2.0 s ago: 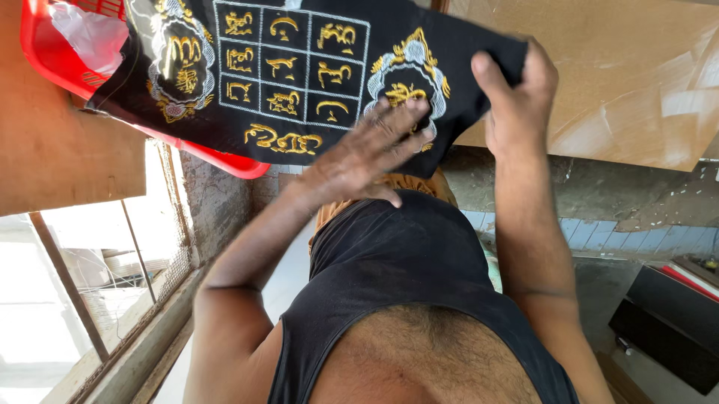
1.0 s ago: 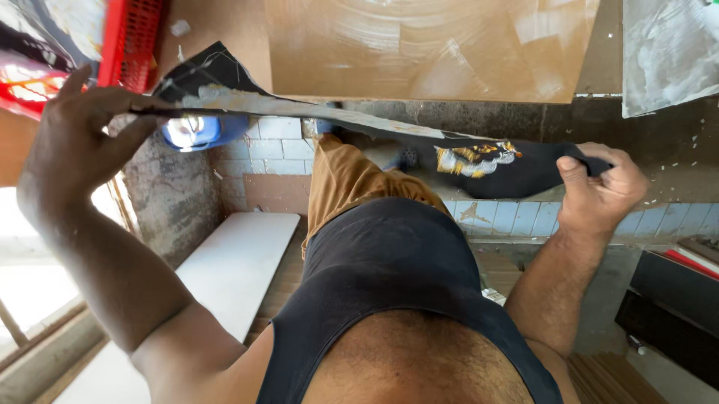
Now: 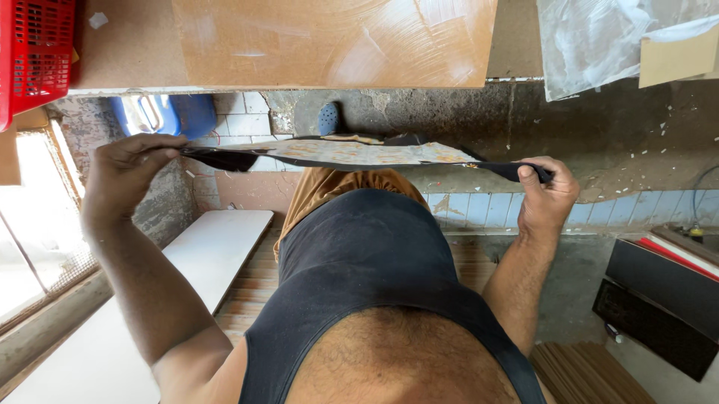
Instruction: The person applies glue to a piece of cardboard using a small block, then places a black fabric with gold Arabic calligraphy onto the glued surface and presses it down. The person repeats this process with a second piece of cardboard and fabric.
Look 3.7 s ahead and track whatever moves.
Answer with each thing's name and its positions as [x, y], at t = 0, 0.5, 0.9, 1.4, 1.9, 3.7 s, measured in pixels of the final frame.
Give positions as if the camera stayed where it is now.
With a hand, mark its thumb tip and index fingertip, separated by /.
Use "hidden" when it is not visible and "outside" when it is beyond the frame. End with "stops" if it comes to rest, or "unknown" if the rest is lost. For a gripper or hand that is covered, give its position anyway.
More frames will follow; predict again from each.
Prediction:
black fabric with gold Arabic calligraphy: [359, 153] [312, 84] outside outside outside outside
left hand: [173, 151]/[173, 138] [100, 55]/[101, 54] outside outside outside unknown
right hand: [519, 165]/[530, 160] [529, 67]/[535, 67] outside outside outside [502, 10]/[504, 19]

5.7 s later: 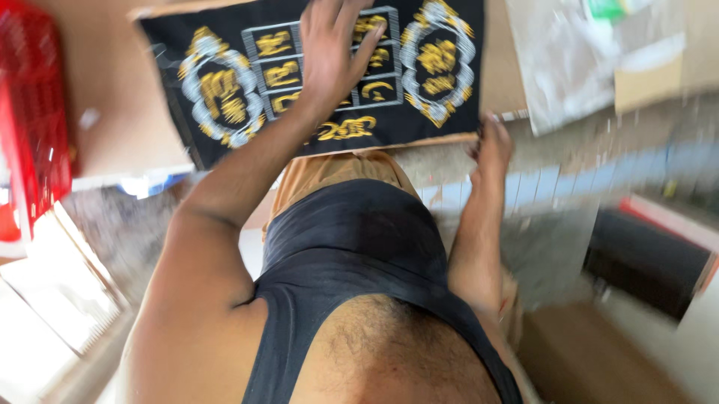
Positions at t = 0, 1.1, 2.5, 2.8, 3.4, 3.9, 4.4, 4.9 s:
black fabric with gold Arabic calligraphy: [324, 73] [222, 92] [244, 68] [247, 71] [299, 69] [344, 67] [340, 53] [342, 56]
left hand: [378, 29]/[367, 4] [138, 138]/[131, 142] [145, 135]/[152, 140] [145, 133]/[157, 136] [153, 105]/[144, 95] [208, 99]/[173, 82] [208, 133]/[201, 139] [211, 138]/[203, 143]
right hand: [489, 120]/[483, 121] [135, 64]/[111, 63] [142, 31]/[158, 11] unknown

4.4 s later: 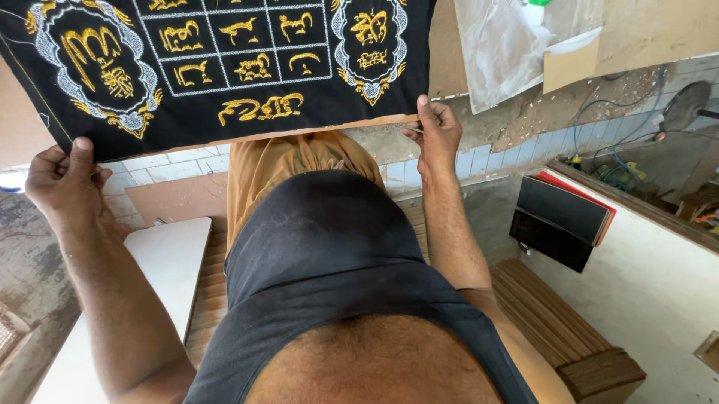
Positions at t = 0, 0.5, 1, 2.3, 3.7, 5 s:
left hand: [83, 142]/[75, 150] [88, 147]/[79, 155] [88, 143]/[82, 149] [105, 25]/outside [113, 30]/outside [135, 30]/outside
right hand: [425, 99]/[423, 110] [425, 103]/[425, 111] [425, 104]/[423, 111] outside [279, 21]/outside [272, 78]/[308, 5]

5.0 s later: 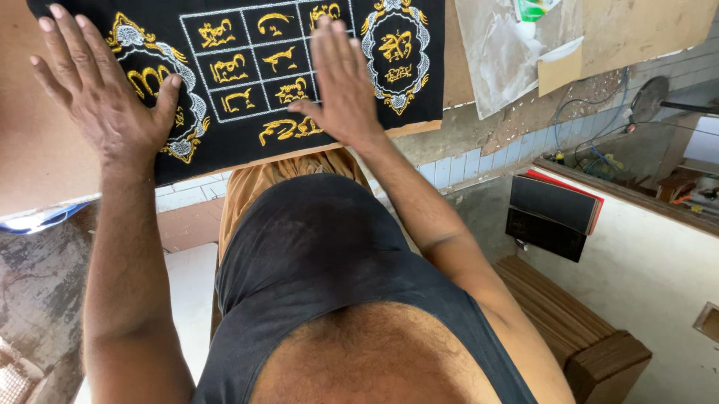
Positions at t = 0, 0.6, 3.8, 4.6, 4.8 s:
left hand: [179, 70]/[81, 21] [349, 144]/[344, 126] [391, 152]/[378, 135] [420, 60]/[388, 26] [418, 60]/[382, 30]
right hand: [299, 105]/[331, 37] [402, 132]/[409, 113] unknown

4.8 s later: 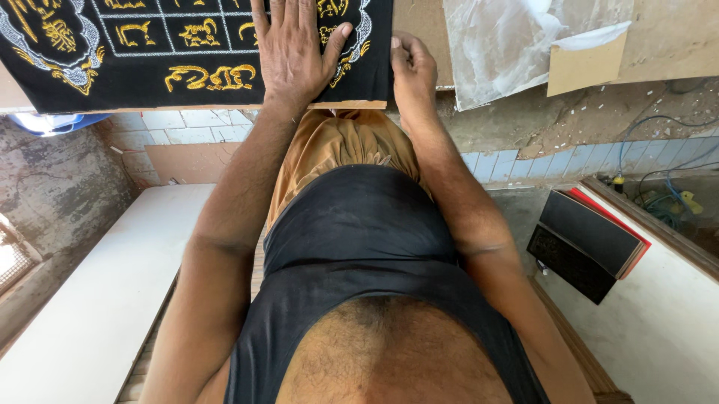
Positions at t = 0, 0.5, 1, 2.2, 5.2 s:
left hand: [348, 24]/outside [351, 24]/outside [354, 25]/outside outside outside
right hand: [399, 40]/[394, 38] [408, 19]/[401, 44] [399, 25]/[400, 34] outside unknown

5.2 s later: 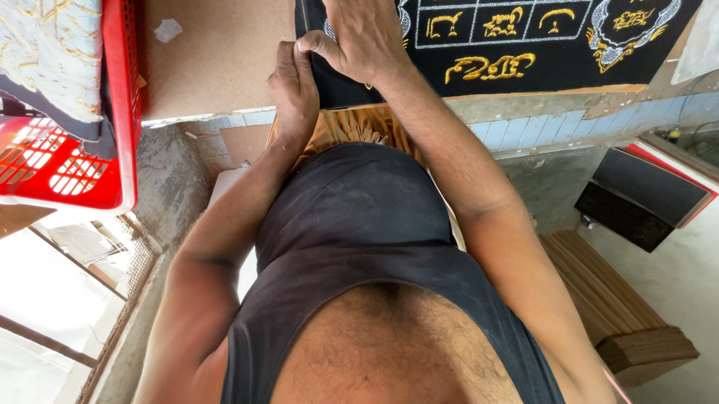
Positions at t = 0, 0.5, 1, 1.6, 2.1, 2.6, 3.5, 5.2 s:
black fabric with gold Arabic calligraphy: [494, 25] [494, 25] [494, 25] [494, 25] [494, 25] [494, 25] [495, 17] outside
glue-coated brown cardboard sheet: [550, 92] [550, 92] [550, 92] [550, 92] [550, 92] [550, 92] [422, 96] outside
left hand: [300, 46]/[304, 51] [302, 42]/[303, 52] [290, 49]/[284, 48] [346, 34]/outside [337, 57]/outside [347, 54]/[274, 1] [318, 102]/[286, 87] outside

